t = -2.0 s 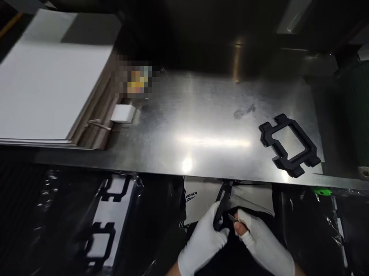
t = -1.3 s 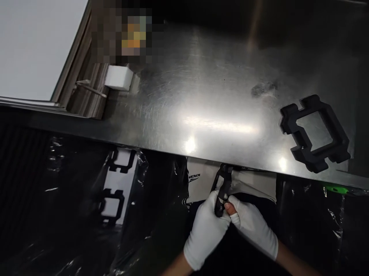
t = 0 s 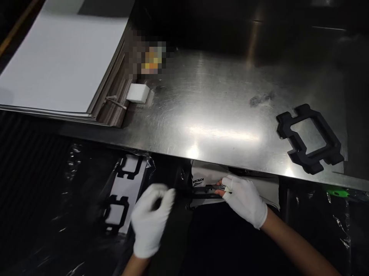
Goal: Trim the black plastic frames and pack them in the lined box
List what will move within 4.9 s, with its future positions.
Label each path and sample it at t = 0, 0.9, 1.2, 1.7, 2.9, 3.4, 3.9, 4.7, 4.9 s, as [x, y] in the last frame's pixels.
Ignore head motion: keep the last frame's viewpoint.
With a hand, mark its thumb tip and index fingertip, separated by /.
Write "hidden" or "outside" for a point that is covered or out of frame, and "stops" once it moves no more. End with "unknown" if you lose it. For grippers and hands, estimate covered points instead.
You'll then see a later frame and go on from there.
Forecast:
black plastic frame: [199, 192] [202, 203] [201, 202] [202, 202] [168, 185] [218, 140] [218, 138] [191, 160] [179, 172]
silver utility knife: [219, 188] [221, 220] [220, 218] [221, 218] [263, 202] [226, 157] [243, 138] [257, 142] [257, 142]
left hand: [182, 189]/[171, 207] [218, 219]/[211, 216] [219, 217]/[212, 214] [219, 217]/[211, 219] [165, 183]/[171, 219] [217, 129]/[220, 157] [218, 129]/[221, 156] [158, 155]/[165, 187] [138, 168]/[164, 192]
right hand: [218, 188]/[218, 188] [224, 221]/[227, 229] [224, 219]/[226, 225] [224, 218]/[227, 227] [264, 204]/[261, 209] [233, 157]/[232, 158] [248, 139]/[246, 140] [242, 146]/[216, 145] [234, 152]/[225, 152]

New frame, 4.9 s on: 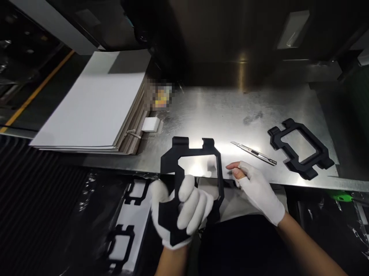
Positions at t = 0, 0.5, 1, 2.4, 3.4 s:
black plastic frame: [191, 186] [169, 227] [185, 228] [197, 216] [206, 200]
white sponge block: [151, 124] [164, 155] [184, 200] [203, 192] [208, 231]
left hand: [161, 185]/[181, 204] [189, 250]/[181, 216] [197, 252]/[193, 230] [209, 244]/[207, 228] [218, 239]/[216, 218]
right hand: [234, 166]/[227, 167] [148, 137]/[143, 127] [177, 206]/[173, 187] [200, 214]/[193, 200] [206, 247]/[199, 227]

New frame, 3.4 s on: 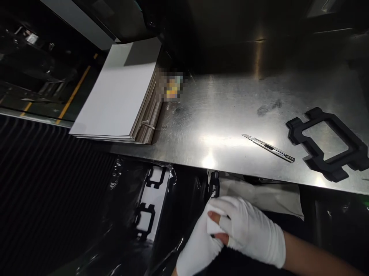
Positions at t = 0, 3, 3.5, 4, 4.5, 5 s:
white sponge block: [214, 224] hidden [152, 114] stops
white cardboard sheet: [120, 89] [111, 98] [87, 151] [142, 227] [136, 226] [148, 217]
right hand: [213, 237]/[207, 217] [132, 131]/[127, 134] [83, 206]/[93, 202] [137, 185]/[127, 180] [161, 189]/[163, 183] [166, 178]/[170, 175]

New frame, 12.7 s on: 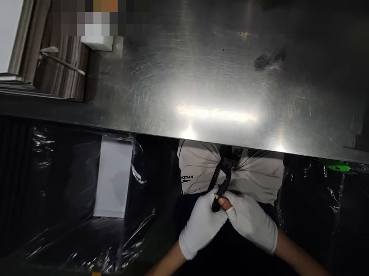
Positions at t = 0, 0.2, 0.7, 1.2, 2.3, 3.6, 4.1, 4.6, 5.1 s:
black plastic frame: [223, 178] [221, 178] [221, 178] [222, 178] [213, 186] [208, 185] [207, 183] [187, 145] [255, 98]
silver utility knife: [222, 199] [220, 197] [219, 196] [220, 194] [231, 207] [246, 198] [253, 195] [283, 156] [234, 134]
left hand: [224, 206]/[226, 206] [225, 204]/[225, 206] [225, 204]/[225, 205] [225, 204]/[226, 204] [228, 205]/[222, 208] [225, 197]/[216, 205] [208, 192]/[210, 214] [165, 146]/[193, 168] [255, 111]/[245, 134]
right hand: [220, 198]/[219, 207] [220, 197]/[219, 206] [219, 195]/[218, 206] [220, 195]/[219, 205] [233, 210]/[235, 219] [247, 201]/[245, 213] [253, 198]/[245, 199] [284, 167]/[270, 154] [240, 138]/[237, 126]

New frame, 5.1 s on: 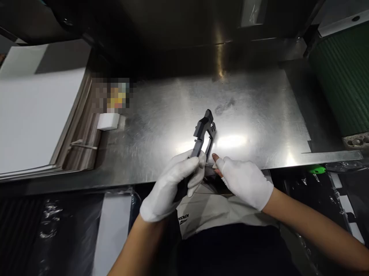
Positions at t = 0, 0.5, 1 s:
silver utility knife: [212, 166] [214, 153] [217, 147]
right hand: [217, 168]/[216, 158] [220, 160]/[218, 149] [224, 153]/[224, 144]

